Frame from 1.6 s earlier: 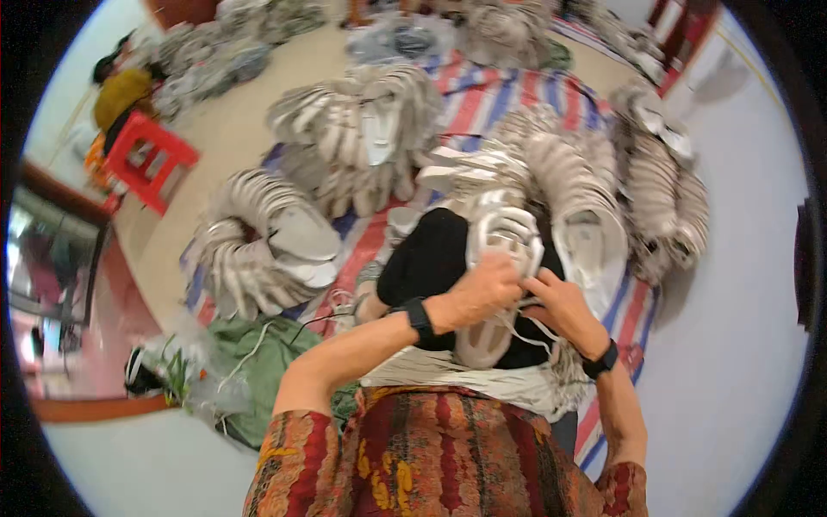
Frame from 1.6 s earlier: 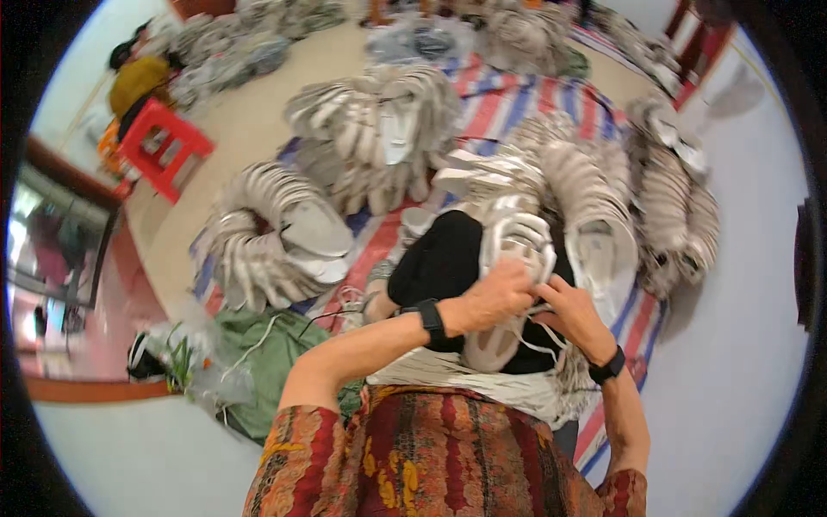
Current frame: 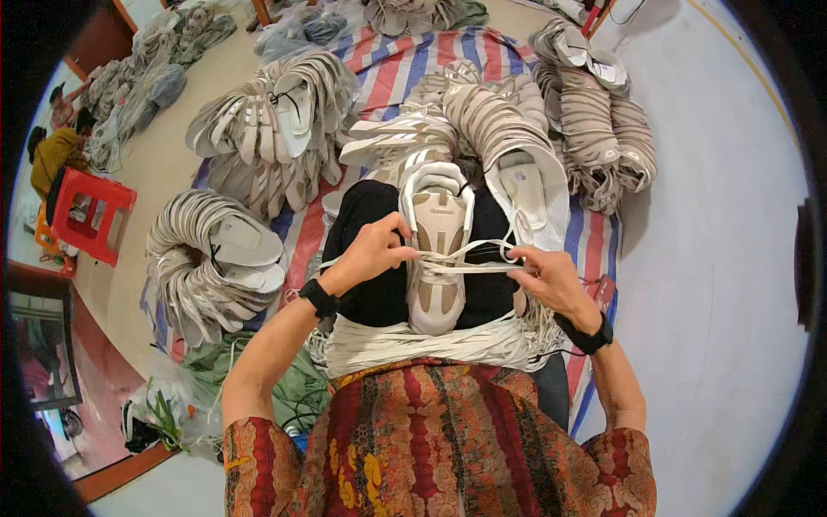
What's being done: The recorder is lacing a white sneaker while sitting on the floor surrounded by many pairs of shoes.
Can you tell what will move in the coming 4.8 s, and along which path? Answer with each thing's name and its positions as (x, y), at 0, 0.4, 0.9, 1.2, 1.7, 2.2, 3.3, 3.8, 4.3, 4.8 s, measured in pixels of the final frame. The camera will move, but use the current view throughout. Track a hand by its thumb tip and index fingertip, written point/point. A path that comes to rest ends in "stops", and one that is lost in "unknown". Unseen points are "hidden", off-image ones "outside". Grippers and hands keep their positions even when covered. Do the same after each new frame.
white shoelace: (450, 262) (447, 258) (447, 258) (444, 260) (428, 256) (436, 258) (440, 262) (433, 260) (439, 264) (418, 258)
left hand: (412, 247)/(403, 241) (403, 240)/(394, 226) (426, 267)/(402, 246) (408, 256)/(394, 263) (174, 219)/(169, 229) (409, 258)/(405, 251) (128, 334)/(126, 328) (407, 220)/(413, 213) (454, 232)/(457, 230) (402, 246)/(404, 250)
right hand: (512, 272)/(513, 255) (504, 275)/(506, 245) (515, 257)/(520, 265) (519, 275)/(522, 272) (473, 266)/(472, 258) (484, 255)/(488, 253) (698, 315)/(699, 307) (467, 253)/(466, 252) (458, 245)/(461, 243) (434, 249)/(431, 241)

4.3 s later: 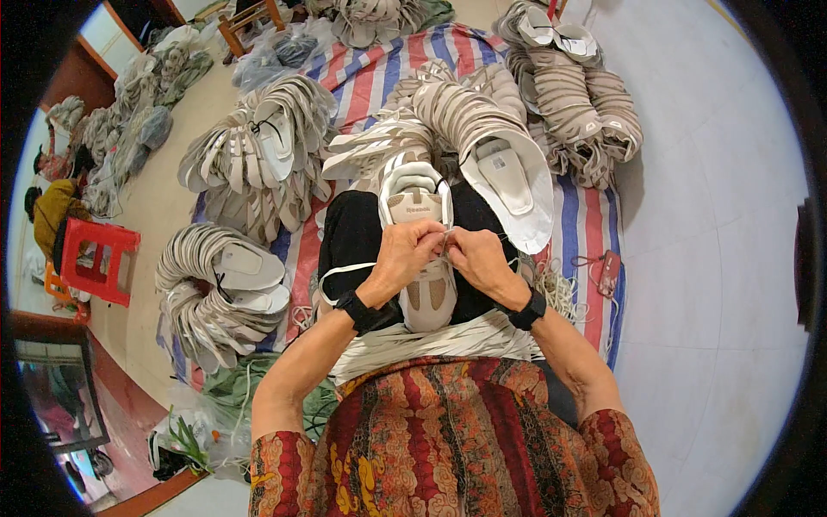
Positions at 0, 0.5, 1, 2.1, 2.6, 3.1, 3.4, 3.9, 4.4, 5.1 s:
white shoelace: (430, 266) (408, 264) (407, 263) (421, 257) (416, 256) (415, 257) (419, 255) (421, 255) (429, 260) (436, 265)
left hand: (439, 233)/(443, 231) (391, 254)/(394, 257) (397, 256)/(394, 255) (391, 267)/(394, 269) (373, 303)/(369, 288) (391, 283)/(377, 274) (390, 255)/(384, 249) (402, 260)/(396, 258) (421, 229)/(423, 222) (436, 251)/(433, 247)
right hand: (447, 245)/(451, 243) (422, 252)/(417, 245) (422, 261)/(408, 246) (593, 162)/(598, 155) (444, 244)/(442, 232) (452, 251)/(443, 227) (449, 235)/(450, 222) (426, 233)/(424, 227) (453, 254)/(439, 220) (448, 253)/(445, 232)

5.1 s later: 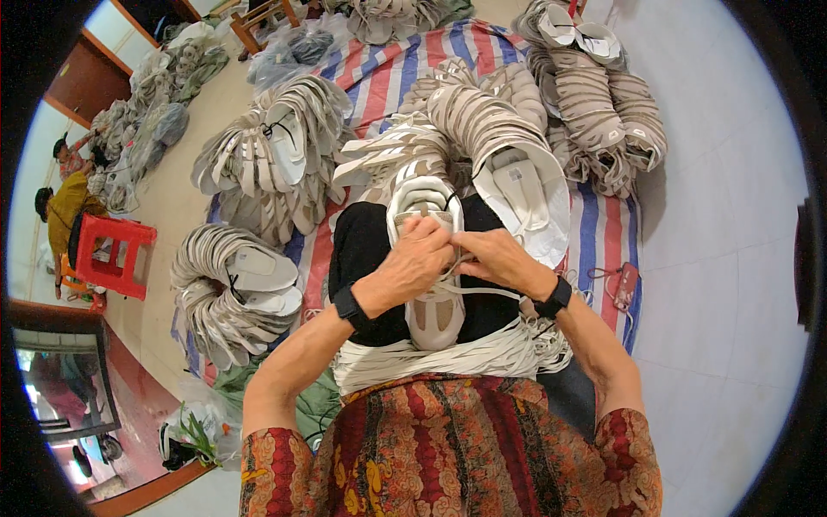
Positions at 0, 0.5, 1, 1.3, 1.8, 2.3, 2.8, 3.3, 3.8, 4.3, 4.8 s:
white shoelace: (446, 282) (432, 269) (433, 271) (434, 269) (426, 268) (434, 264) (428, 278) (436, 266) (436, 271) (437, 270) (426, 270)
left hand: (446, 267)/(444, 263) (271, 259)/(268, 248) (403, 252)/(395, 245) (384, 248)/(372, 239) (303, 259)/(295, 243) (282, 286)/(284, 289) (185, 346)/(184, 345) (276, 226)/(278, 213) (444, 237)/(449, 238) (445, 235)/(448, 236) (386, 244)/(390, 248)
right hand: (459, 269)/(456, 248) (495, 258)/(498, 244) (504, 313)/(493, 303) (518, 270)/(509, 258) (449, 257)/(447, 247) (624, 247)/(621, 244) (696, 305)/(697, 301) (506, 249)/(501, 229) (463, 256)/(461, 256) (464, 257)/(463, 259) (446, 255)/(449, 238)

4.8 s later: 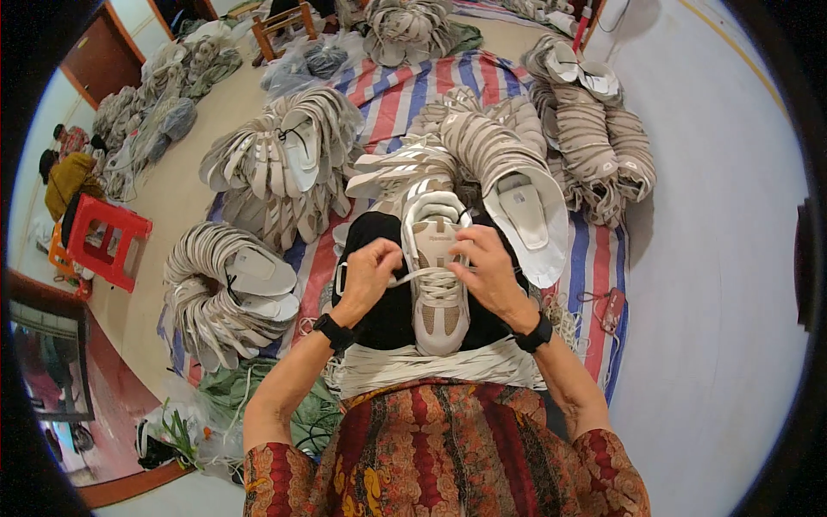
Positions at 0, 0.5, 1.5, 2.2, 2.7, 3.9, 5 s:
left hand: (396, 253)/(400, 257) (409, 274)/(408, 279) (450, 267)/(452, 262) (441, 261)/(437, 257) (447, 242)/(443, 234) (427, 255)/(433, 214) (430, 252)/(427, 250)
right hand: (454, 266)/(457, 250) (433, 279)/(427, 262) (465, 257)/(464, 239) (464, 283)/(463, 266) (454, 316)/(453, 310) (448, 265)/(450, 261) (433, 321)/(430, 313)

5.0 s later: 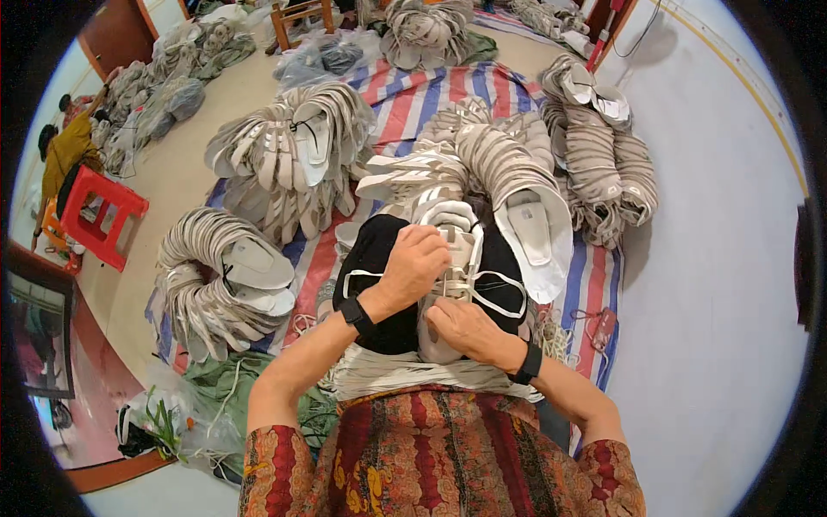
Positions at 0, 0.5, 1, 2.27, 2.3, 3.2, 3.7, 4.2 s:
left hand: (444, 258)/(441, 256) (433, 270)/(432, 267) (440, 271)/(440, 267) (434, 269)/(434, 268) (435, 266)/(434, 266) (408, 248)/(406, 238) (315, 211)/(307, 207) (388, 293)/(392, 266)
right hand: (439, 326)/(437, 319) (445, 334)/(446, 329) (474, 273)/(471, 269) (467, 268)/(471, 258) (470, 265)/(473, 256) (510, 322)/(518, 285) (500, 303)/(495, 284) (469, 272)/(471, 264)

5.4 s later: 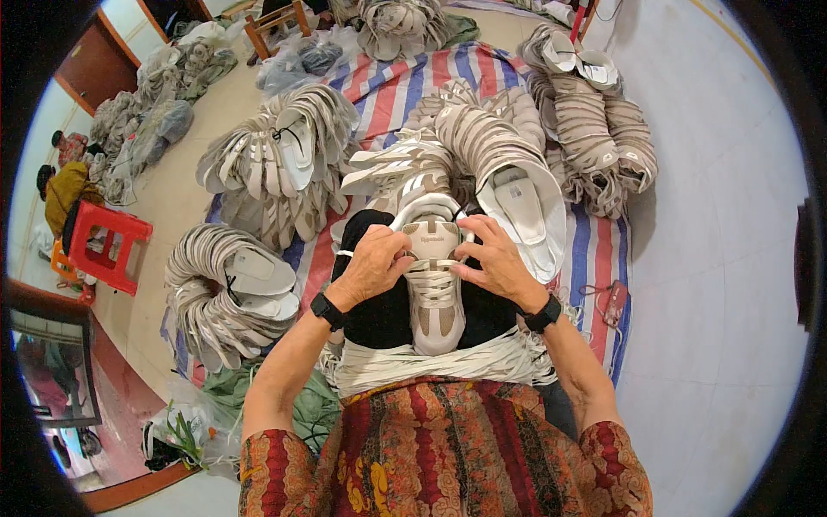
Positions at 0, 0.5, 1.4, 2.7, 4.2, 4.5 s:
left hand: (409, 259)/(405, 254) (412, 266)/(414, 263) (417, 268)/(418, 263) (421, 265)/(419, 264) (400, 264)/(404, 257) (276, 310)/(277, 306)
right hand: (460, 267)/(467, 257) (460, 268)/(448, 254) (459, 264)/(450, 256) (459, 271)/(453, 262) (533, 250)/(539, 260) (637, 271)/(636, 273)

